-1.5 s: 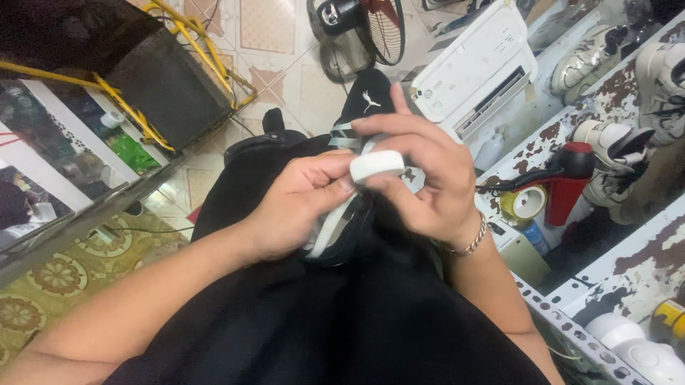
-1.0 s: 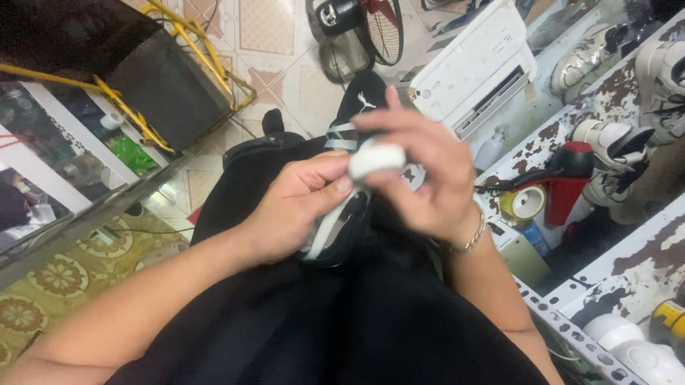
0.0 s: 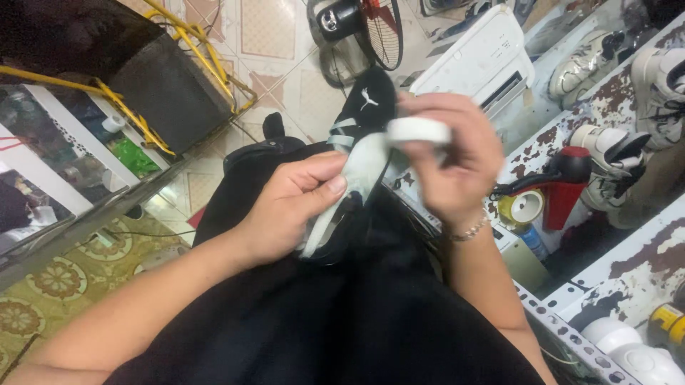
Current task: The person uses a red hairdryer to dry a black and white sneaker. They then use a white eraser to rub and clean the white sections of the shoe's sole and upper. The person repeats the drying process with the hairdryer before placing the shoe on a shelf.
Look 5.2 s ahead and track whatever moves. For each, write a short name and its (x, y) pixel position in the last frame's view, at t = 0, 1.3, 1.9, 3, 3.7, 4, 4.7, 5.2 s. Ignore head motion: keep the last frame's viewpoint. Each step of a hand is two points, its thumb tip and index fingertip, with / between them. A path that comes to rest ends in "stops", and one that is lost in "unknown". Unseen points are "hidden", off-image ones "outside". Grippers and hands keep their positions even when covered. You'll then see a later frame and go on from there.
round white eraser: (418, 132) (387, 164) (373, 180) (401, 157) (425, 146) (392, 162) (391, 170) (388, 176)
left hand: (344, 182)/(368, 175) (359, 195)/(383, 182) (356, 191)/(379, 185) (353, 185)/(372, 187) (351, 183)/(361, 181) (352, 181)/(361, 181) (355, 187)/(362, 185) (356, 192)/(363, 187)
right hand: (394, 151)/(401, 131) (379, 170)/(387, 147) (376, 172)/(379, 155) (383, 170)/(387, 154) (410, 154)/(404, 138) (385, 167)/(391, 150) (387, 169)/(389, 154) (381, 175)/(383, 156)

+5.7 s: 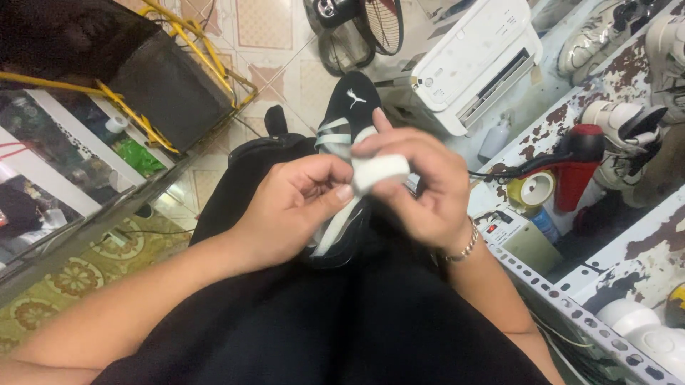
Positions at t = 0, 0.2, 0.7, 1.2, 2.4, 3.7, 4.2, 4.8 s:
black and white Puma sneaker: (345, 172) (345, 174) (343, 173) (344, 173) (357, 162) (369, 155) (358, 167) (355, 167)
round white eraser: (381, 171) (384, 162) (383, 162) (383, 163) (433, 249) (397, 156) (380, 172) (381, 166)
left hand: (350, 192)/(354, 189) (350, 192)/(355, 189) (349, 193)/(355, 191) (350, 193)/(354, 190) (338, 194)/(348, 192) (358, 182)/(378, 166) (355, 185)/(375, 172) (352, 188)/(373, 177)
right hand: (374, 174)/(374, 158) (377, 170)/(375, 155) (376, 175)/(373, 158) (375, 172)/(374, 155) (409, 246)/(404, 232) (394, 164)/(406, 138) (379, 163)/(386, 147) (374, 173)/(377, 156)

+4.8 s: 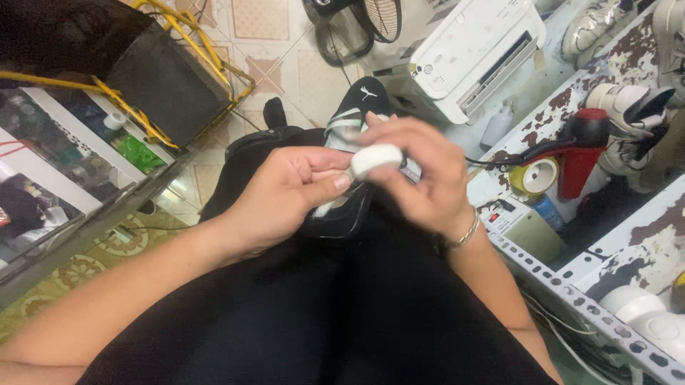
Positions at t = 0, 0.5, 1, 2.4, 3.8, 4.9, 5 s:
black and white Puma sneaker: (351, 161) (352, 160) (351, 160) (357, 160) (397, 141) (367, 140) (368, 139)
round white eraser: (377, 159) (375, 165) (372, 166) (393, 149) (511, 117) (456, 99) (454, 101)
left hand: (348, 182)/(369, 171) (347, 183)/(369, 171) (346, 182)/(368, 170) (347, 183)/(370, 170) (353, 182)/(373, 164) (339, 171)/(351, 115) (335, 162)/(347, 106)
right hand: (369, 167)/(372, 149) (368, 170)/(375, 149) (369, 165)/(374, 147) (376, 164)/(387, 144) (540, 136)/(507, 104) (469, 99)/(435, 87) (465, 101)/(429, 91)

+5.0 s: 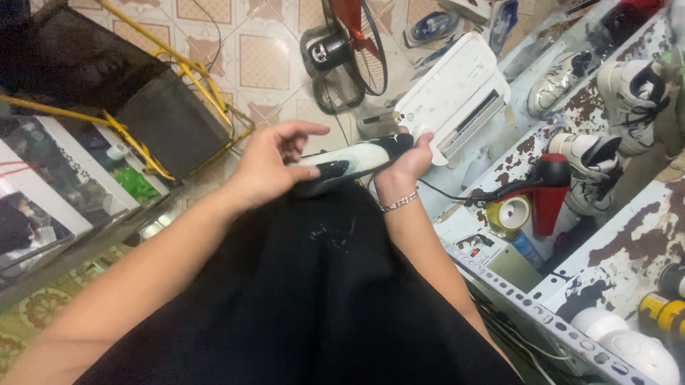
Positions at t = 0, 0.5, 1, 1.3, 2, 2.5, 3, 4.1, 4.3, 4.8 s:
black and white Puma sneaker: (348, 161) (345, 160) (356, 171) (352, 198) (343, 216) (349, 211) stops
round white eraser: (423, 133) (421, 131) (434, 127) (442, 143) (367, 213) (395, 201) (395, 195) stops
left hand: (316, 176)/(327, 130) (317, 178)/(322, 143) (347, 183)/(350, 168) (350, 185)/(356, 198) (354, 205)/(354, 217) (351, 206)/(365, 216) (350, 206)/(357, 220) (350, 210)/(359, 221) stops
right hand: (432, 133)/(401, 124) (429, 134)/(408, 124) (445, 129)/(411, 127) (444, 142)/(431, 139) (368, 213)/(372, 197) (386, 205)/(392, 193) (379, 204)/(386, 192) (381, 197)/(387, 189) (377, 203)/(384, 193) (379, 198)/(385, 189)

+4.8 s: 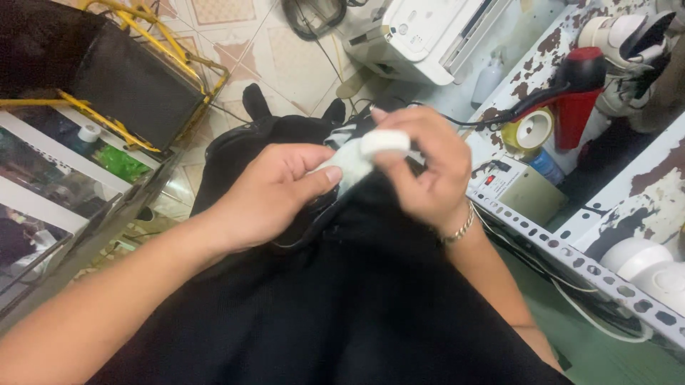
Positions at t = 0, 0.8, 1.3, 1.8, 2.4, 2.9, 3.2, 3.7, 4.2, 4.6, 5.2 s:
black and white Puma sneaker: (339, 171) (339, 170) (348, 156) (344, 154) (347, 155) (344, 146) (345, 147) (350, 166) (348, 168) stops
round white eraser: (385, 142) (387, 132) (418, 192) (420, 217) (398, 119) (456, 97) (415, 129) (385, 148) (384, 140) (375, 163) (382, 145)
left hand: (340, 172)/(356, 180) (335, 171)/(354, 172) (328, 171)/(348, 168) (327, 174)/(346, 163) (336, 177)/(359, 159) (333, 147)/(342, 160) (339, 150)/(353, 159) (356, 159)/(364, 172) (353, 161)/(362, 174) (351, 159)/(360, 172) (352, 165)/(365, 171)
right hand: (370, 148)/(377, 137) (366, 150)/(373, 135) (419, 170)/(423, 163) (399, 228)/(403, 198) (374, 133)/(381, 118) (451, 112)/(464, 88) (406, 139)/(426, 113) (379, 153)/(387, 134) (381, 149)/(383, 132) (373, 170)/(374, 150) (373, 161)/(378, 144)

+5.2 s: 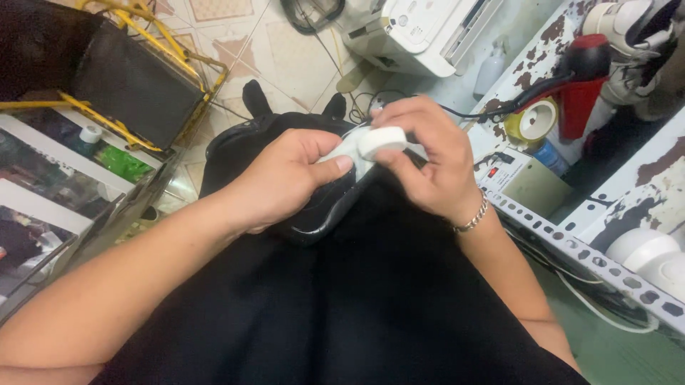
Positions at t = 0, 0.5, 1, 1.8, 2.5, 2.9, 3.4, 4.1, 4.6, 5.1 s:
round white eraser: (382, 141) (379, 143) (375, 157) (372, 166) (373, 148) (371, 164) (373, 153) (372, 155) (373, 159) (372, 180)
left hand: (352, 162)/(365, 167) (351, 161)/(363, 168) (350, 165)/(364, 168) (349, 165)/(362, 171) (350, 169)/(360, 176) (348, 168)/(358, 175) stops
right hand: (373, 158)/(377, 141) (370, 167)/(374, 148) (368, 169)/(373, 150) (367, 173)/(372, 151) (367, 166)/(376, 142) (366, 166)/(373, 145) (367, 173)/(371, 151) (366, 162)/(373, 141) (367, 177)/(372, 155) (367, 177)/(372, 153)

